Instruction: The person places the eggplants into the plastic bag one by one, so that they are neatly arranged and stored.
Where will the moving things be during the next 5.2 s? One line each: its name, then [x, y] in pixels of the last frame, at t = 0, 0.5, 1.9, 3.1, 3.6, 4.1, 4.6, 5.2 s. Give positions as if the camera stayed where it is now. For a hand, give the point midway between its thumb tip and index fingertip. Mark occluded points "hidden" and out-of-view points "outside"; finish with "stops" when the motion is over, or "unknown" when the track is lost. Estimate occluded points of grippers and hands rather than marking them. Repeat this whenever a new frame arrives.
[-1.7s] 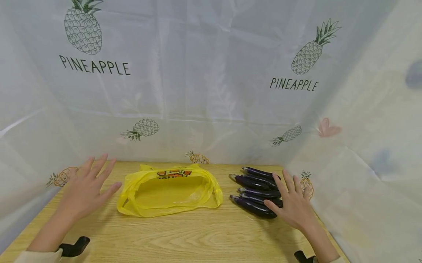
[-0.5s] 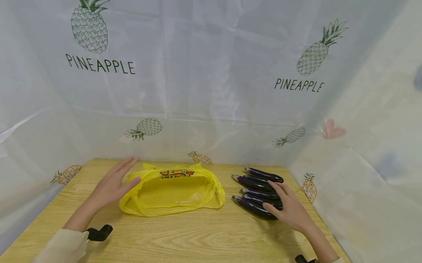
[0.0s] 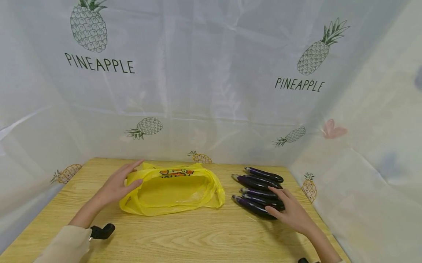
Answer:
yellow plastic bag: [173, 190] [173, 190] [177, 191] [177, 190] [178, 189] [181, 187] stops
dark purple eggplant: [256, 207] [256, 207] [256, 208] [254, 207] [246, 196] [234, 191] [225, 187] [214, 180]
left hand: [140, 172] [140, 178] [144, 188] [144, 185] [146, 184] [149, 185] stops
right hand: [270, 199] [269, 205] [268, 217] [265, 216] [257, 206] [242, 199] [233, 194] [219, 186]

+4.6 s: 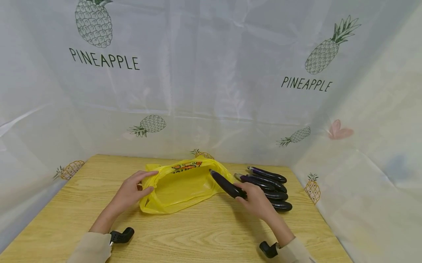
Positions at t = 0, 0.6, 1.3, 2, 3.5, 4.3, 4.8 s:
dark purple eggplant: [228, 186] [217, 180] [209, 177] stops
right hand: [236, 194] [223, 186] [213, 182] [213, 182] [214, 181] [248, 184] [277, 199]

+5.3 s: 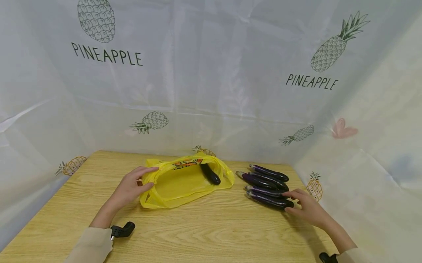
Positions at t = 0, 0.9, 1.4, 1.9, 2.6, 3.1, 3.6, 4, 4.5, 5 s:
dark purple eggplant: [270, 202] [268, 202] [267, 203] [264, 204] [251, 191] [236, 187] [221, 181] [213, 178] [207, 175] [204, 175]
right hand: [287, 205] [282, 211] [282, 213] [278, 213] [264, 202] [248, 197] [231, 191] [220, 186] [212, 183] [208, 183]

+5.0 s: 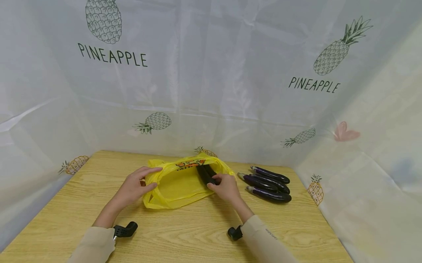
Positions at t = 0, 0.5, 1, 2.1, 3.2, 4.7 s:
right hand: [210, 184] [210, 187] [210, 184] [210, 185] [240, 181] [283, 200]

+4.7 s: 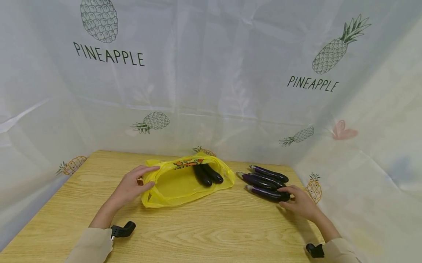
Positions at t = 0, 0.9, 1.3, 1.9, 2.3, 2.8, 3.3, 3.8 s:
dark purple eggplant: [268, 194] [268, 195] [267, 195] [267, 196] [267, 198] [269, 193] [267, 188] [263, 186]
right hand: [282, 199] [281, 203] [280, 204] [278, 206] [278, 206] [278, 202] [278, 197] [273, 194]

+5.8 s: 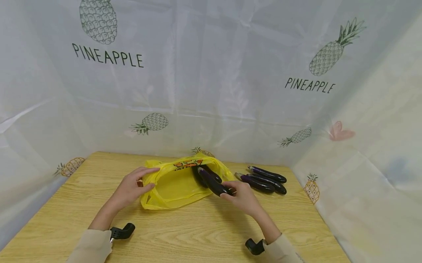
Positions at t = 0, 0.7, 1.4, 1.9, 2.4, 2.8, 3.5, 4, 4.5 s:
dark purple eggplant: [214, 183] [203, 180] [197, 180] [194, 180] stops
right hand: [221, 193] [207, 187] [200, 188] [198, 190] [197, 191] [196, 190] [198, 189] [199, 189] [221, 184]

